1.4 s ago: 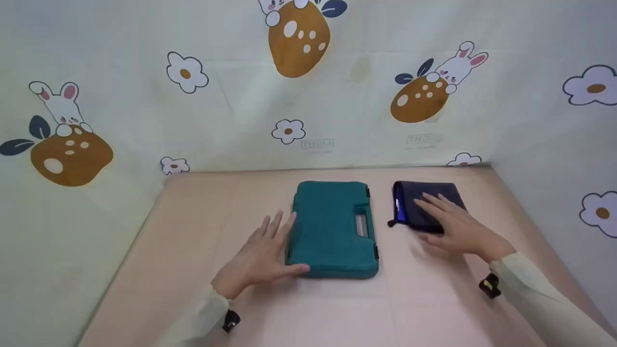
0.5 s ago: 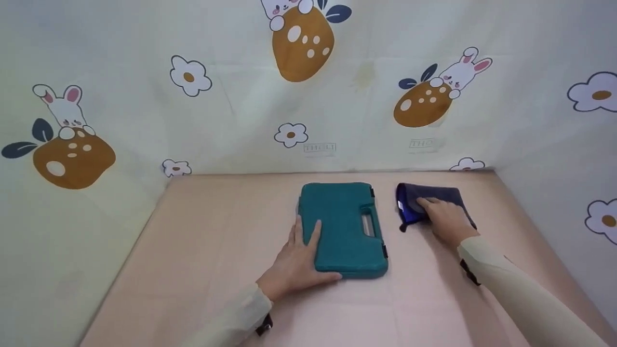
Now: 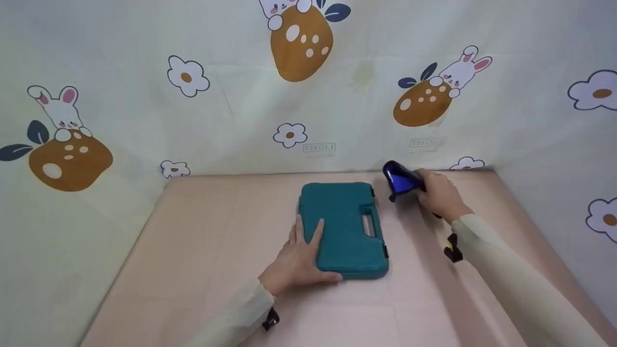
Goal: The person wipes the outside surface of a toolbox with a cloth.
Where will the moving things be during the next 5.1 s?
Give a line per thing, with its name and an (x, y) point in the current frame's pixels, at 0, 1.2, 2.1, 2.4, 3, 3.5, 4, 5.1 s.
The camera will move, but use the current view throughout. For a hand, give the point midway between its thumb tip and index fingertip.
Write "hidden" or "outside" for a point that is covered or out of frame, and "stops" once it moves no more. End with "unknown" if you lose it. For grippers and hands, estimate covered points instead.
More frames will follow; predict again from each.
dark gray and blue folded cloth: (413, 186) (344, 186) (329, 186) (328, 185) (329, 185) (336, 183) (351, 182) (364, 185)
right hand: (411, 185) (335, 182) (314, 184) (314, 186) (315, 186) (324, 185) (339, 184) (358, 183)

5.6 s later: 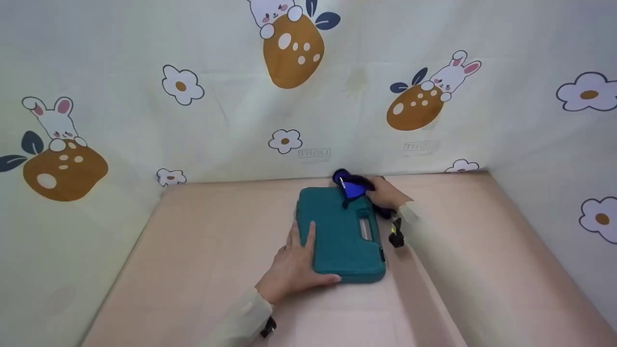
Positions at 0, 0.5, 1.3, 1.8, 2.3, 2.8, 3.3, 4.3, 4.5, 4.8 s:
dark gray and blue folded cloth: (363, 191) (368, 192) (372, 195) (375, 198) (377, 202) (379, 204) (380, 208) (382, 215) stops
right hand: (356, 188) (362, 189) (368, 193) (371, 199) (373, 205) (375, 210) (376, 216) (376, 224) (375, 225) (373, 230)

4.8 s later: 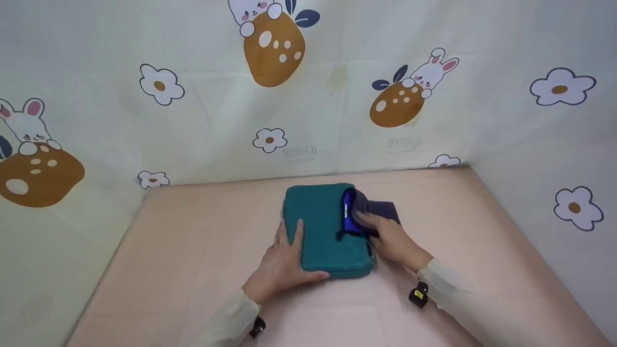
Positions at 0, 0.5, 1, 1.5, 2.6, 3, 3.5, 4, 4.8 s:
dark gray and blue folded cloth: (367, 214) (368, 219) (368, 226) (370, 233) (369, 241) (369, 240) (369, 241) (363, 210) (309, 194)
right hand: (359, 226) (361, 233) (362, 235) (365, 240) (366, 254) (365, 251) (369, 246) (360, 210) (297, 205)

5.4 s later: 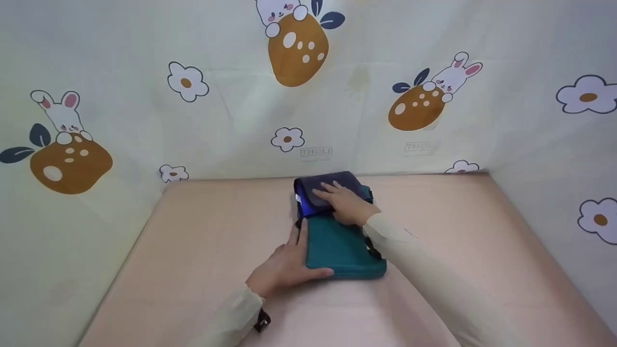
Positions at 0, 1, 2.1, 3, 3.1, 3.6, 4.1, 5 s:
dark gray and blue folded cloth: (328, 195) (354, 193) hidden (328, 213) (328, 214) (333, 218) (339, 219) (348, 225)
right hand: (318, 204) (342, 199) unknown

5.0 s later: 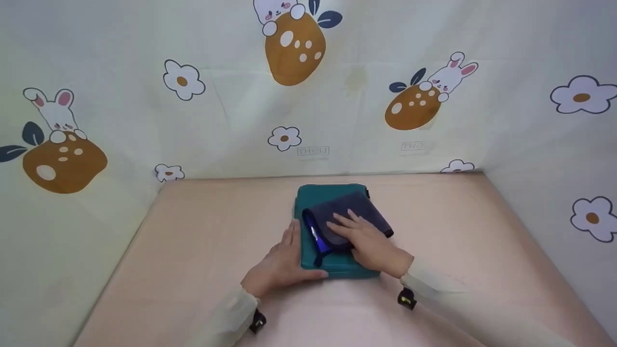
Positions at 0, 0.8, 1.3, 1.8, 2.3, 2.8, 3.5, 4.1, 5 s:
dark gray and blue folded cloth: (345, 224) (330, 229) (325, 232) (325, 243) (334, 247) (348, 247) (355, 244) (355, 247) (319, 273)
left hand: (309, 248) (306, 247) (314, 253) (318, 256) (305, 248) (306, 248) (308, 239) (308, 232) (311, 238)
right hand: (336, 236) (317, 244) (315, 250) (323, 259) (338, 263) (354, 263) (355, 257) (349, 262) (312, 294)

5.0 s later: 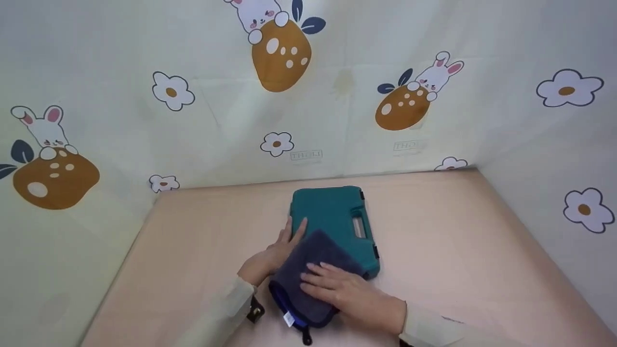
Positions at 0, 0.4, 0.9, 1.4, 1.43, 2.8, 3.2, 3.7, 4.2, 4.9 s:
dark gray and blue folded cloth: (316, 278) (314, 296) (331, 295) (365, 294) (369, 294) (390, 196) (340, 203) (322, 212) (266, 200) (294, 201)
left hand: (307, 242) (307, 238) (307, 240) (309, 240) (309, 240) (316, 218) (341, 192) (306, 197) (252, 189) (288, 195)
right hand: (310, 299) (310, 312) (329, 311) (366, 307) (369, 307) (392, 192) (335, 204) (319, 236) (351, 256) (348, 253)

